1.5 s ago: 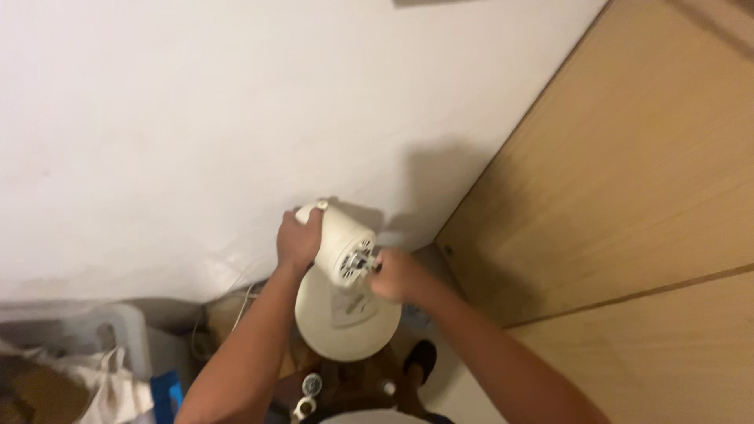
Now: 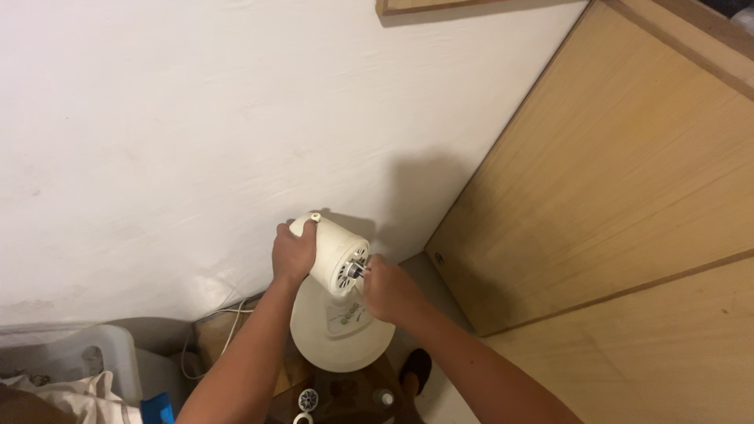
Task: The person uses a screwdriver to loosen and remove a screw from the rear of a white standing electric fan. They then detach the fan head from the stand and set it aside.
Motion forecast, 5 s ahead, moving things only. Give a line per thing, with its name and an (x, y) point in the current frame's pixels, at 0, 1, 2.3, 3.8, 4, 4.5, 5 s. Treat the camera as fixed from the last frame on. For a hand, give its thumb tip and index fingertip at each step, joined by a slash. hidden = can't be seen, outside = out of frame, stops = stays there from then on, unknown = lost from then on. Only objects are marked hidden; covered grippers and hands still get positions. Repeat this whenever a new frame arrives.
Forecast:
black-handled screwdriver: (366, 270) hidden (356, 265) (358, 296) (353, 290) stops
white electric fan body: (335, 259) (333, 259) (332, 260) (320, 242) (316, 241) (309, 249) (307, 251)
left hand: (312, 220)/(292, 223) (312, 220)/(297, 225) (310, 219)/(293, 221) (299, 225)/(276, 219) (297, 226)/(270, 216) (295, 226)/(276, 222) (294, 227)/(276, 222)
right hand: (366, 271)/(371, 273) (363, 275)/(363, 280) (357, 266)/(367, 283) (360, 302)/(348, 299) (355, 297)/(344, 296) (353, 297)/(342, 299) (357, 290)/(345, 304)

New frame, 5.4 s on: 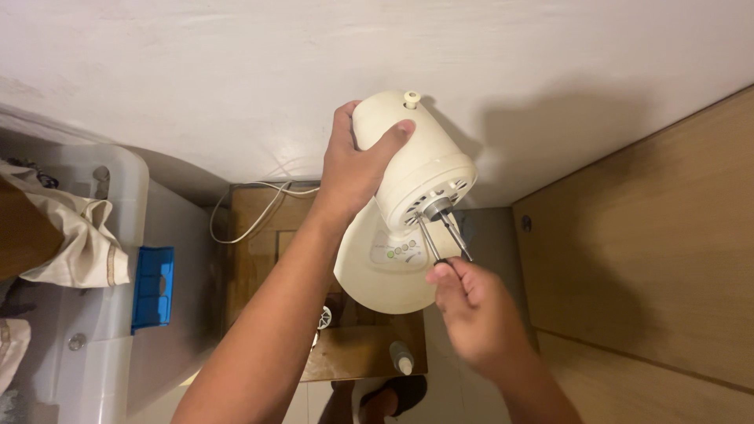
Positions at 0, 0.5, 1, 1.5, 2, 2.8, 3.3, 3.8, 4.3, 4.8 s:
left hand: (407, 121)/(375, 106) (404, 122)/(373, 105) (389, 124)/(355, 101) (403, 247)/(414, 241) (415, 230)/(429, 234) (415, 226)/(427, 232) (412, 231)/(426, 233) (366, 170)/(336, 146) (403, 229)/(411, 135) (403, 228)/(411, 137)
right hand: (433, 265)/(420, 282) (454, 267)/(422, 266) (435, 272)/(443, 253) (433, 276)/(427, 269) (449, 289)/(422, 297) (447, 293)/(447, 293) (439, 301)/(449, 284) (433, 288)/(430, 289) (438, 281)/(423, 290) (431, 283)/(424, 290)

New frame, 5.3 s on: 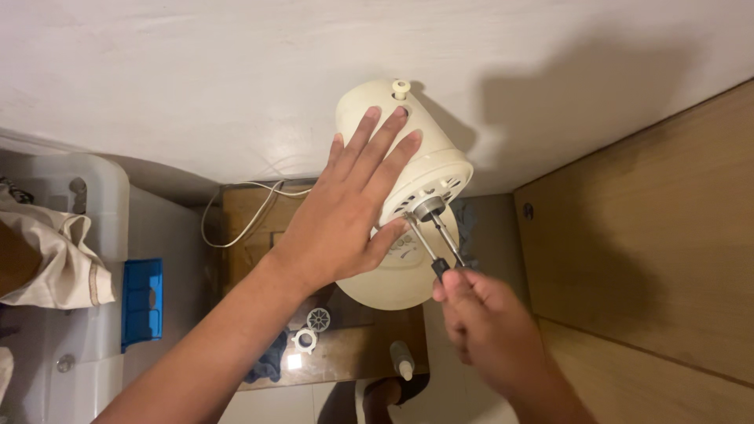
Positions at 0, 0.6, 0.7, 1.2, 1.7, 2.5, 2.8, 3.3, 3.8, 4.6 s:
black-handled screwdriver: (441, 267) (445, 269) (444, 267) (441, 265) (444, 265) (448, 269) (454, 268) (446, 265) (442, 271) (424, 263)
left hand: (406, 229)/(416, 131) (410, 229)/(416, 133) (408, 229)/(417, 133) (408, 227)/(419, 134) (411, 224)/(420, 131) (408, 222)/(419, 133) (413, 224)/(418, 131) (410, 220)/(418, 130) (407, 166)/(406, 102) (427, 124)/(380, 74)
right hand: (451, 274)/(437, 300) (442, 285)/(453, 289) (447, 279)/(446, 299) (446, 274)/(429, 284) (458, 264)/(444, 294) (466, 265)/(448, 296) (448, 278)/(444, 277) (455, 269)/(445, 297) (433, 278)/(439, 282) (431, 263)/(433, 296)

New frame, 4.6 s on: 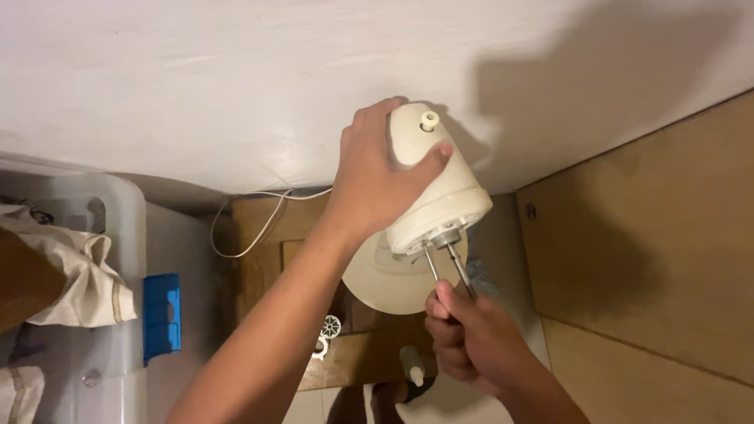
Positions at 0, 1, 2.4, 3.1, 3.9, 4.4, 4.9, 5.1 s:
black-handled screwdriver: (439, 284) (454, 299) (445, 294) (440, 295) (455, 287) (439, 283) (442, 286) (452, 290)
left hand: (444, 153)/(396, 101) (437, 153)/(382, 109) (434, 152)/(378, 102) stops
right hand: (446, 283)/(448, 317) (447, 313)/(457, 291) (441, 307)/(446, 294) (446, 300)/(431, 322) (442, 285)/(452, 299) (450, 284)/(452, 321) (435, 289)/(435, 323) (438, 289)/(453, 311)

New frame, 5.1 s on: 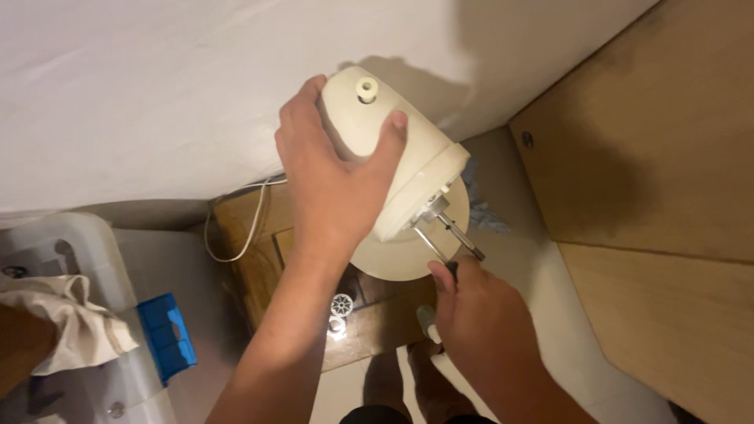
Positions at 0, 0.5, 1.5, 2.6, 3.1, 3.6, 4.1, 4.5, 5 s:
black-handled screwdriver: (449, 266) (447, 256) (437, 10) outside outside outside outside outside (539, 129)
white electric fan body: (396, 164) (398, 154) (393, 142) (355, 89) (331, 77) (312, 68) (305, 57) (336, 99) (395, 52)
left hand: (398, 119)/(314, 74) (345, 138)/(298, 96) (415, 207)/(346, 169) (368, 220)/(256, 183) (364, 238)/(291, 244) (346, 221)/(346, 222) (336, 205)/(330, 194) (345, 218)/(334, 214) (426, 213)/(417, 197)
right hand: (433, 269)/(455, 287) (453, 259)/(435, 276) (396, 22)/(352, 10) outside outside outside outside outside (555, 81)/(499, 107)

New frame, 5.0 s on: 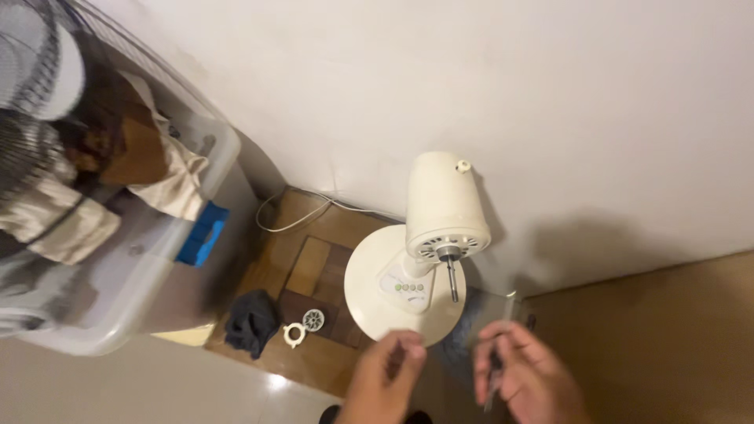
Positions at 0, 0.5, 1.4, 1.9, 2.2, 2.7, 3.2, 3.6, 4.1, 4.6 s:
black-handled screwdriver: (496, 357) (448, 364) (443, 381) (447, 386) (451, 381) (440, 375) (444, 385) (436, 380) (428, 380) (430, 375)
left hand: (418, 347)/(420, 341) (448, 333)/(461, 351) (446, 347)/(454, 361) (450, 347)/(455, 364) (454, 348)/(458, 363) (446, 344)/(451, 357) (444, 345)/(450, 356) (432, 340)/(440, 348) (432, 331)/(439, 348) (429, 330)/(435, 341)
right hand: (510, 337)/(485, 334) (462, 378)/(444, 382) (456, 395)/(452, 416) (462, 399)/(460, 415) (463, 401)/(456, 416) (457, 396)/(432, 398) (460, 396)/(426, 400) (451, 397)/(420, 406) (442, 391)/(415, 405) (441, 384)/(424, 398)

